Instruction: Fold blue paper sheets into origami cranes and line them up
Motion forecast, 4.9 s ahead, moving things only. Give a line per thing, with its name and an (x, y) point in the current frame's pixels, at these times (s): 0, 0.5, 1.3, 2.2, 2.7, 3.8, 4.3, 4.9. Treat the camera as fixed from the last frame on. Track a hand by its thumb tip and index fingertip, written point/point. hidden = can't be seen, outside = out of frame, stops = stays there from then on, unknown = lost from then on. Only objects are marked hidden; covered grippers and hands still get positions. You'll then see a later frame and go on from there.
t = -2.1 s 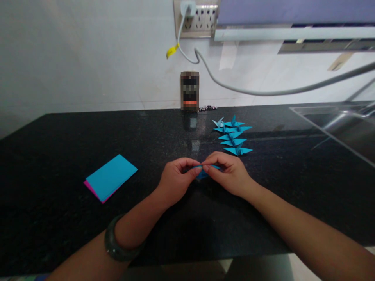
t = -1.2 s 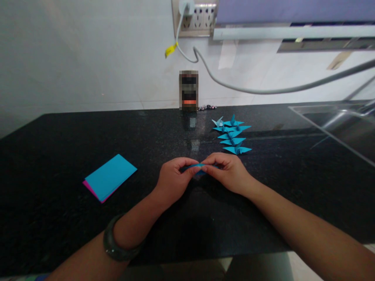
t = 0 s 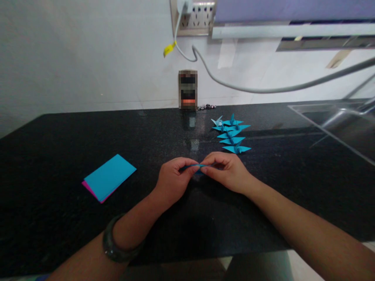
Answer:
left hand: (197, 166)/(198, 166) (198, 167)/(199, 167) (193, 159)/(193, 165) (199, 165)/(194, 158) (196, 166)/(197, 164) (202, 172)/(198, 164) (202, 172)/(198, 165) (204, 173)/(198, 169)
right hand: (202, 169)/(201, 170) (202, 168)/(202, 171) (204, 162)/(201, 154) (202, 171)/(198, 171) (202, 170)/(198, 171) (205, 164)/(202, 168) stops

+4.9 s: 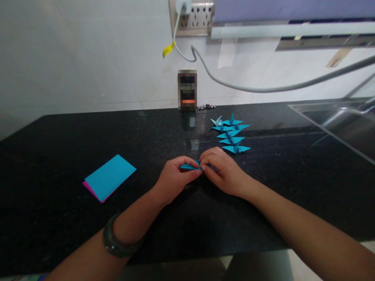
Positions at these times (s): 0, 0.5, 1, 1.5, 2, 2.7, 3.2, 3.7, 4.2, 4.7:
left hand: (203, 173)/(198, 169) (203, 170)/(196, 165) (197, 167)/(192, 160) (196, 163)/(196, 157) (196, 167)/(199, 168) stops

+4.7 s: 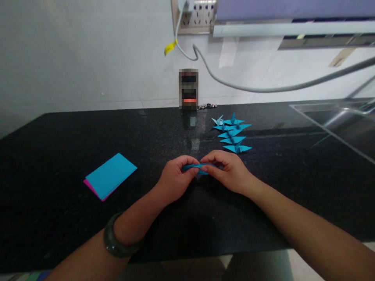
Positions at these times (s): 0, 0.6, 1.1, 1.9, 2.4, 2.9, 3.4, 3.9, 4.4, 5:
partly folded blue paper crane: (200, 169) (202, 169) (202, 171) (204, 154) (202, 158) (198, 159) (198, 160) (198, 161) (196, 160) (194, 156)
left hand: (198, 168)/(200, 167) (198, 169)/(200, 168) (199, 167)/(200, 169) (200, 162)/(189, 149) (203, 166)/(198, 165) (198, 164)/(195, 165) (198, 166)/(197, 166) (199, 167)/(197, 170) (198, 169)/(198, 175) (198, 162)/(199, 167)
right hand: (202, 168)/(202, 166) (204, 166)/(205, 171) (203, 168)/(205, 171) (207, 154)/(208, 155) (205, 158)/(206, 158) (202, 165)/(203, 167) (205, 166)/(201, 171) (207, 166)/(203, 167) (204, 168)/(203, 171) (204, 172)/(196, 171)

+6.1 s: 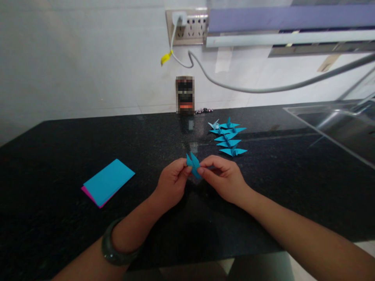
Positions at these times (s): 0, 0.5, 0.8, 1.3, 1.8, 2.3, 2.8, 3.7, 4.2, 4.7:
partly folded blue paper crane: (195, 165) (195, 165) (196, 167) (196, 167) (195, 166) (196, 166) (195, 170) (197, 173) (195, 172) (198, 177)
left hand: (191, 167)/(195, 174) (192, 166)/(195, 174) (194, 167)/(197, 174) (200, 170)/(198, 172) (196, 170)/(198, 171) (198, 171)/(199, 166) (199, 171)/(199, 173) (201, 172)/(200, 176) (200, 170)/(197, 178) (203, 175)/(202, 184)
right hand: (199, 170)/(198, 171) (196, 171)/(197, 167) (197, 172)/(200, 166) (198, 173)/(202, 169) (199, 173)/(202, 163) (199, 172)/(200, 164) (198, 175)/(198, 167) (197, 173)/(201, 171) (198, 170)/(200, 173) (199, 174)/(204, 173)

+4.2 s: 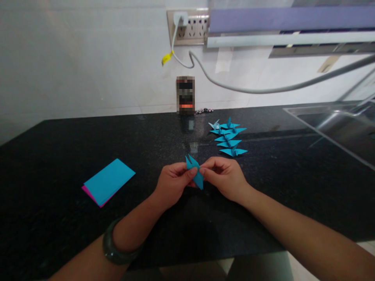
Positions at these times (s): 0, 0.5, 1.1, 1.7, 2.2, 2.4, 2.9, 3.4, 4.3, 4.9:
partly folded blue paper crane: (196, 172) (199, 177) (203, 187) (201, 186) (201, 191) (201, 195) (200, 192) (198, 187) (199, 189) (198, 186)
left hand: (201, 170)/(198, 178) (203, 175)/(202, 184) (211, 188)/(209, 190) (206, 182)/(206, 187) (210, 187)/(209, 194) (209, 189)/(205, 198) (209, 188)/(206, 195) (207, 181)/(204, 187) (208, 185)/(204, 190) (206, 179)/(197, 189)
right hand: (198, 170)/(201, 174) (200, 174)/(204, 174) (203, 174)/(206, 176) (200, 171)/(204, 176) (197, 184)/(202, 178) (198, 189)/(202, 182) (198, 187)/(205, 181) (198, 181)/(202, 175) (199, 167)/(209, 176) (195, 179)/(199, 177)

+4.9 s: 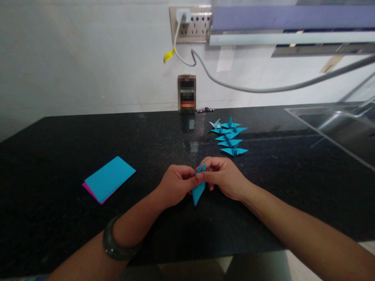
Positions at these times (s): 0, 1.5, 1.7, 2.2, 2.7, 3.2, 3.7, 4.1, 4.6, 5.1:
partly folded blue paper crane: (199, 184) (201, 188) (202, 189) (193, 162) (199, 167) (203, 165) (205, 164) (206, 166) (199, 163) (198, 163)
left hand: (206, 177)/(197, 187) (209, 182)/(209, 185) (209, 183)/(205, 189) (195, 164)/(192, 164) (201, 170)/(201, 174) (206, 179)/(207, 183) (204, 179)/(207, 184) (206, 180)/(208, 175) (203, 172)/(207, 177) (202, 171)/(205, 174)
right hand: (195, 177)/(199, 176) (197, 173)/(209, 177) (200, 160)/(208, 176) (196, 173)/(200, 176) (200, 165)/(202, 160) (197, 175)/(199, 172) (198, 170)/(196, 171) (197, 173)/(202, 176) (199, 166)/(205, 160) (199, 166)/(205, 166)

